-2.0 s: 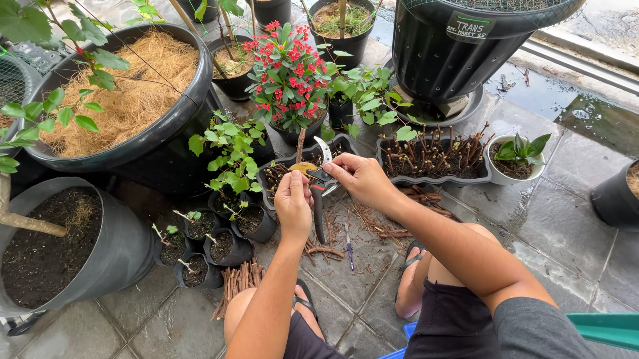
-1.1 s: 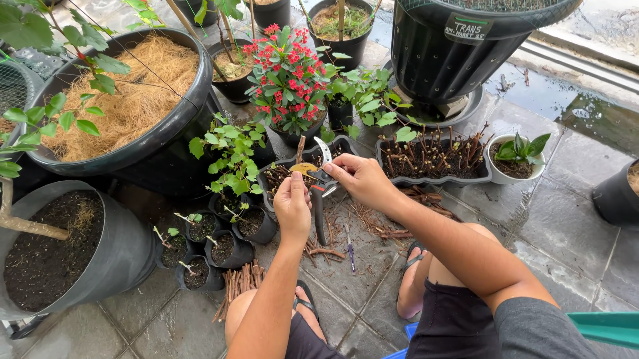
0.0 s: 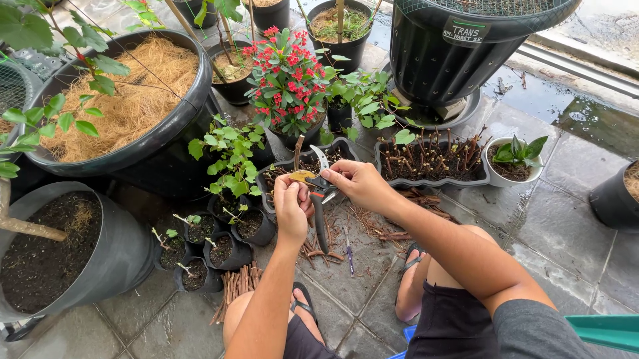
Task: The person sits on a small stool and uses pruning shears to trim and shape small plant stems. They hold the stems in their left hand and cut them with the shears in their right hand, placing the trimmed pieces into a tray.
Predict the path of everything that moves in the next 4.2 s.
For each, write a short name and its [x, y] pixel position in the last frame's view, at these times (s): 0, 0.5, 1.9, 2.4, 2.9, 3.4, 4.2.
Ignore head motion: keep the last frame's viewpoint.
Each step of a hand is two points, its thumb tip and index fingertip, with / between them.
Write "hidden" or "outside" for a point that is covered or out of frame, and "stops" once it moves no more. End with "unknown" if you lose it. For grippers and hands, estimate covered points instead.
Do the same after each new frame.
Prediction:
pruning shears: [321, 184] [322, 182] [322, 176] [324, 173] [333, 169] [328, 169] [334, 162]
left hand: [295, 181]/[299, 181] [294, 178]/[297, 184] [297, 169]/[303, 206] [298, 168]/[297, 203] [300, 179]/[305, 179] [285, 176]/[298, 171] [291, 178]/[303, 176]
right hand: [326, 173]/[326, 179] [327, 171]/[327, 175] [329, 166]/[330, 169] [332, 163]/[333, 163] [337, 156]/[331, 165] [337, 181]/[332, 164] [340, 170]/[333, 153]

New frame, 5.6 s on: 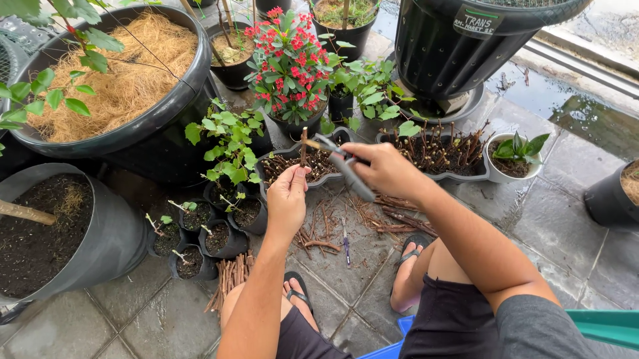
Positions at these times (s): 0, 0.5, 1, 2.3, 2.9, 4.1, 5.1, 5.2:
pruning shears: [341, 160] [340, 160] [332, 168] [335, 161] [358, 155] [325, 174] stops
brown stem cutting: [304, 156] [299, 156] [296, 153] [295, 162] [318, 160] [297, 162] stops
left hand: [300, 169]/[310, 171] [298, 172]/[304, 168] [292, 169]/[296, 156] [294, 163]/[303, 189] [320, 175]/[323, 161] [296, 168]/[304, 158] [301, 167]/[309, 161] [301, 166]/[312, 166]
right hand: [350, 165]/[338, 152] [345, 171]/[337, 152] [342, 180]/[335, 163] [345, 173]/[337, 157] [324, 171]/[333, 164] [334, 174]/[330, 171] stops

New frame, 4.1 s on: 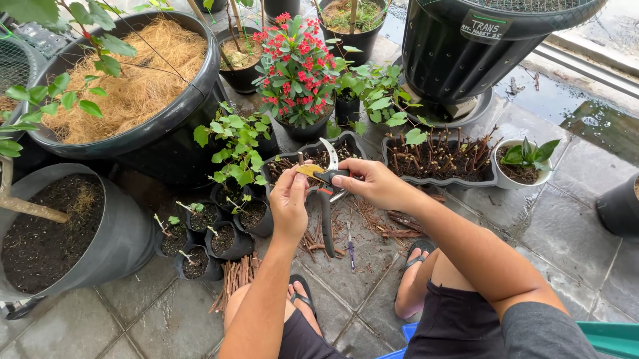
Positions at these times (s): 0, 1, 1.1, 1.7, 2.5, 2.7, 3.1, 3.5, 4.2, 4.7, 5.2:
left hand: [300, 173]/[308, 163] [305, 171]/[313, 165] [304, 170]/[315, 170] [298, 172]/[313, 179] [306, 174]/[315, 185] [305, 172]/[314, 188] [300, 173]/[308, 196] [302, 173]/[311, 170] [305, 172]/[311, 158] [307, 171]/[316, 180] [308, 172]/[311, 164]

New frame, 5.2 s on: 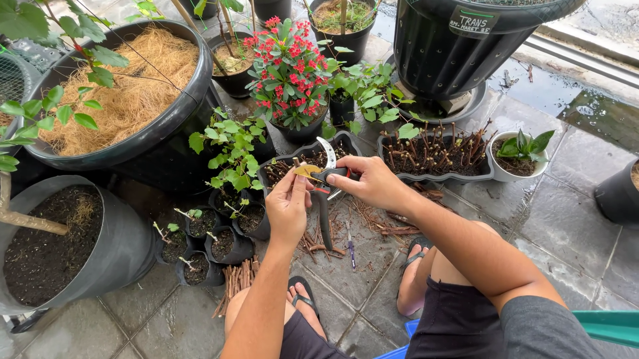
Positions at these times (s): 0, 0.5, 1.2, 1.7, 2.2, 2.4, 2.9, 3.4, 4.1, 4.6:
pruning shears: [326, 177] [328, 176] [337, 157] [330, 173] [325, 182] [325, 182] [325, 178] [327, 176] [327, 175] [325, 183]
left hand: [301, 175]/[305, 167] [302, 173]/[315, 189] [295, 176]/[291, 156] [291, 175]/[295, 171] [297, 180]/[303, 171] [296, 179]/[306, 177] [294, 177]/[303, 183] [295, 175]/[310, 194] stops
right hand: [331, 180]/[331, 171] [331, 177]/[331, 169] [342, 159]/[340, 157] [337, 173]/[335, 170] [332, 184]/[329, 181] [332, 183]/[329, 180] [329, 182]/[329, 172] [330, 178]/[332, 167] [330, 178]/[332, 168] [328, 185]/[331, 173]

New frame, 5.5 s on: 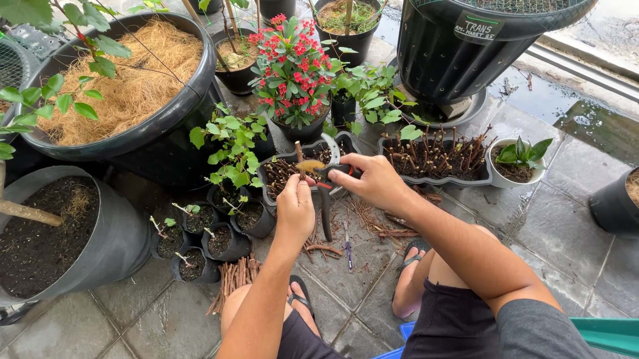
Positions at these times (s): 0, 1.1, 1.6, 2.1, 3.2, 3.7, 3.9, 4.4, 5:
brown stem cutting: [301, 165] [307, 168] [310, 173] [311, 174] [301, 163] [303, 158] [305, 158] [297, 162] [296, 159]
left hand: [302, 182]/[314, 185] [310, 188]/[322, 196] [314, 190]/[324, 201] [315, 192]/[322, 206] [307, 184]/[314, 167] [306, 179]/[317, 172] [307, 175]/[322, 181] [302, 174]/[314, 174] [300, 171]/[312, 179]

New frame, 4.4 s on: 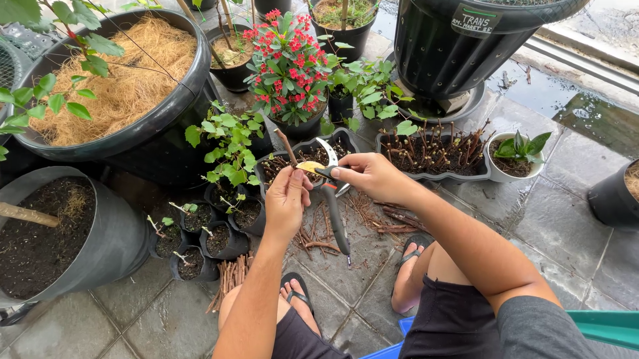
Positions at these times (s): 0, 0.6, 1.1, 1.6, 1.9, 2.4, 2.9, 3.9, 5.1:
pruning shears: [329, 175] [325, 174] [323, 170] [320, 177] [322, 175] [325, 171] [327, 168] [356, 134] [326, 172]
left hand: [297, 171]/[310, 171] [295, 169]/[308, 176] [299, 168]/[311, 177] [298, 173]/[312, 185] [301, 174]/[313, 184] [303, 171]/[312, 183] [309, 171]/[314, 181] [296, 177]/[295, 154] [295, 172]/[310, 167]
right hand: [336, 175]/[332, 176] [329, 174]/[327, 173] [327, 174]/[330, 166] [327, 178]/[323, 177] [327, 176]/[326, 173] [328, 173]/[330, 163] [329, 171]/[333, 159] [358, 156]/[350, 135] [337, 174]/[329, 165]

